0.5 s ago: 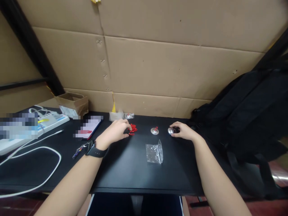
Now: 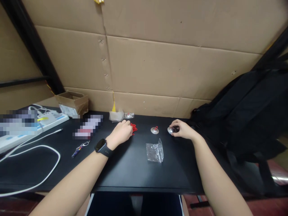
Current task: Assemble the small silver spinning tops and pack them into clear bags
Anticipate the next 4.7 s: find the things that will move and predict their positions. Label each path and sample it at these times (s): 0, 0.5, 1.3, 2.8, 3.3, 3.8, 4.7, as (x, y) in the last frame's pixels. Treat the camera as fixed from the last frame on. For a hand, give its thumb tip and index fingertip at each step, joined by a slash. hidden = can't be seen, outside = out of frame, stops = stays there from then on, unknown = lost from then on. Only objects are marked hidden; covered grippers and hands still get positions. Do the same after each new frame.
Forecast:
silver spinning top disc: (171, 129) (158, 124) (152, 129) (149, 130) stops
left hand: (131, 133)/(131, 134) (144, 130)/(144, 131) (146, 128)/(148, 129) (149, 131)/(148, 133) (147, 131)/(147, 133) (149, 131)/(146, 125) (146, 130)/(148, 123)
right hand: (173, 134)/(169, 128) (159, 132)/(157, 122) (152, 135)/(152, 123) (150, 137)/(150, 124) (150, 138)/(149, 124) (149, 138)/(150, 130) (153, 132)/(152, 133)

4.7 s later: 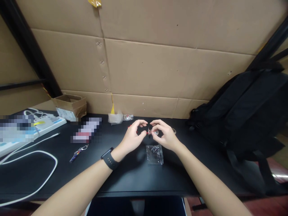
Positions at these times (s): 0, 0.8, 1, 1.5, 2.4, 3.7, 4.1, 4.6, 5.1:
silver spinning top with red stem: (156, 133) (156, 133) (156, 133) (156, 133) (156, 133) (147, 124) (148, 122) (152, 127) (154, 125)
silver spinning top disc: (149, 131) (147, 133) (147, 133) (162, 136) (161, 138) (157, 128) (158, 122) (153, 127) (155, 125)
red plastic stem: (151, 132) (151, 134) (151, 133) (164, 135) (163, 135) (160, 128) (160, 123) (159, 124) (159, 126)
left hand: (146, 131)/(148, 124) (149, 138)/(149, 129) (150, 138)/(151, 131) (145, 138)/(147, 136) (152, 129)/(152, 132) (143, 122)/(145, 123) (146, 122)/(146, 123) (150, 125)/(150, 128) (151, 126)/(151, 123)
right hand: (153, 133)/(152, 134) (155, 133)/(155, 134) (156, 133)/(155, 133) (165, 134)/(166, 135) (165, 138)/(160, 136) (160, 127)/(159, 129) (161, 122)/(160, 124) (155, 126)/(153, 123) (156, 128)/(154, 120)

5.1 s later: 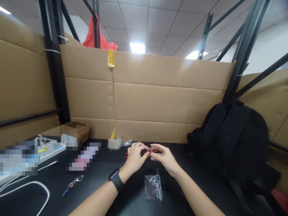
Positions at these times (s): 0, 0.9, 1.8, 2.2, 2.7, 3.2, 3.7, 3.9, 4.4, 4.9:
small clear bag: (153, 187) (153, 166) (150, 167) (146, 163) (144, 159) (146, 160) (148, 166) (146, 167) (148, 161) (145, 161)
silver spinning top with red stem: (150, 151) (160, 162) (153, 169) (151, 168) (148, 164) (145, 158) (146, 160) (146, 160) (148, 161) (145, 160)
silver spinning top disc: (152, 151) (162, 161) (154, 168) (152, 168) (149, 164) (146, 158) (147, 160) (147, 160) (148, 161) (145, 160)
left hand: (148, 152)/(148, 149) (144, 175)/(154, 171) (144, 174)/(151, 167) (146, 175)/(151, 167) (151, 182)/(153, 175) (150, 186)/(153, 177) (142, 170)/(144, 159) (138, 175)/(143, 164) (144, 162)/(143, 164) (141, 161)/(139, 162)
right hand: (152, 154)/(151, 145) (162, 168)/(157, 161) (156, 173)/(153, 164) (154, 172)/(155, 165) (151, 169)/(154, 164) (147, 161)/(149, 155) (156, 167)/(152, 159) (151, 170)/(149, 165) (153, 162)/(153, 164) (150, 162)/(151, 160)

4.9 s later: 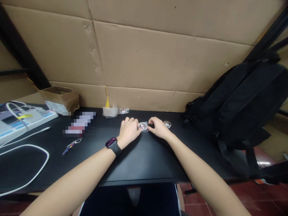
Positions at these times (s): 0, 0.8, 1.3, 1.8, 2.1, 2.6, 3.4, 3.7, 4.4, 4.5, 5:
stack of clear bags: (110, 112) (110, 112) (110, 112) (110, 112) (110, 112) (113, 111) (104, 110) (108, 112) stops
small clear bag: (144, 127) (146, 125) (146, 130) (138, 113) (132, 111) stops
silver spinning top with red stem: (143, 126) (145, 125) (147, 130) (139, 113) (132, 111) stops
silver spinning top disc: (144, 126) (146, 125) (147, 130) (140, 113) (133, 111) stops
silver spinning top disc: hidden hidden hidden (163, 122) (163, 122) (163, 122) (165, 124) (165, 123) (161, 120) (157, 119) (143, 120)
left hand: (139, 127)/(137, 128) (142, 128)/(143, 128) (143, 128)/(143, 123) (146, 136)/(146, 134) (142, 134)/(141, 132) (112, 114)/(113, 108) (119, 114)/(123, 108) (130, 127)/(131, 125) (135, 122)/(136, 124) (136, 122)/(139, 122) (143, 121)/(143, 122)
right hand: (148, 127)/(149, 126) (148, 127)/(146, 126) (148, 130)/(145, 127) (139, 116)/(138, 113) (134, 112)/(133, 110) (162, 124)/(159, 118) (168, 127)/(165, 122) (168, 127)/(165, 122) (164, 125)/(161, 116) (161, 126)/(157, 116) (149, 127)/(148, 116)

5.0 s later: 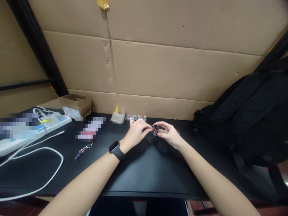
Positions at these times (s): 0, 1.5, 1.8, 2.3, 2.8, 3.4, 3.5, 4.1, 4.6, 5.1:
silver spinning top disc: (155, 130) (152, 129) (152, 129) (154, 128) (153, 129) (153, 128) (153, 128) (152, 130) (157, 137) (150, 131)
red plastic stem: (152, 130) (149, 129) (149, 129) (151, 129) (150, 129) (153, 129) (154, 129) (153, 129) (156, 134) (155, 130)
left hand: (151, 129)/(152, 130) (148, 131)/(150, 131) (150, 130)/(151, 130) (152, 131)/(152, 129) (151, 130)/(152, 129) (155, 131)/(154, 129) (155, 130)/(154, 129) (154, 131)/(152, 126) (157, 138)/(157, 136) (144, 129)/(145, 126)
right hand: (158, 135)/(156, 124) (152, 135)/(152, 126) (153, 135)/(153, 126) (154, 135)/(154, 125) (153, 135)/(155, 129) (154, 136)/(155, 130) (155, 135)/(156, 130) (156, 130)/(154, 131) stops

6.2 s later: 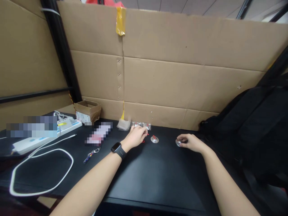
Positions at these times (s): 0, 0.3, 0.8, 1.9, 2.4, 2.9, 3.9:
silver spinning top disc: (179, 142) (179, 142) (166, 134) (158, 137) stops
red plastic stem: (147, 135) (148, 136) (154, 136) (156, 137) (155, 136) (155, 136) (157, 137)
left hand: (146, 135)/(147, 136) (149, 137)/(149, 137) (155, 135)/(155, 135) (157, 138)/(158, 140) stops
right hand: (180, 145)/(177, 140) (181, 146)/(177, 141) (168, 139)/(166, 130) (159, 144)/(159, 135) (158, 143)/(157, 134) (158, 144)/(157, 134) (159, 138)/(157, 137)

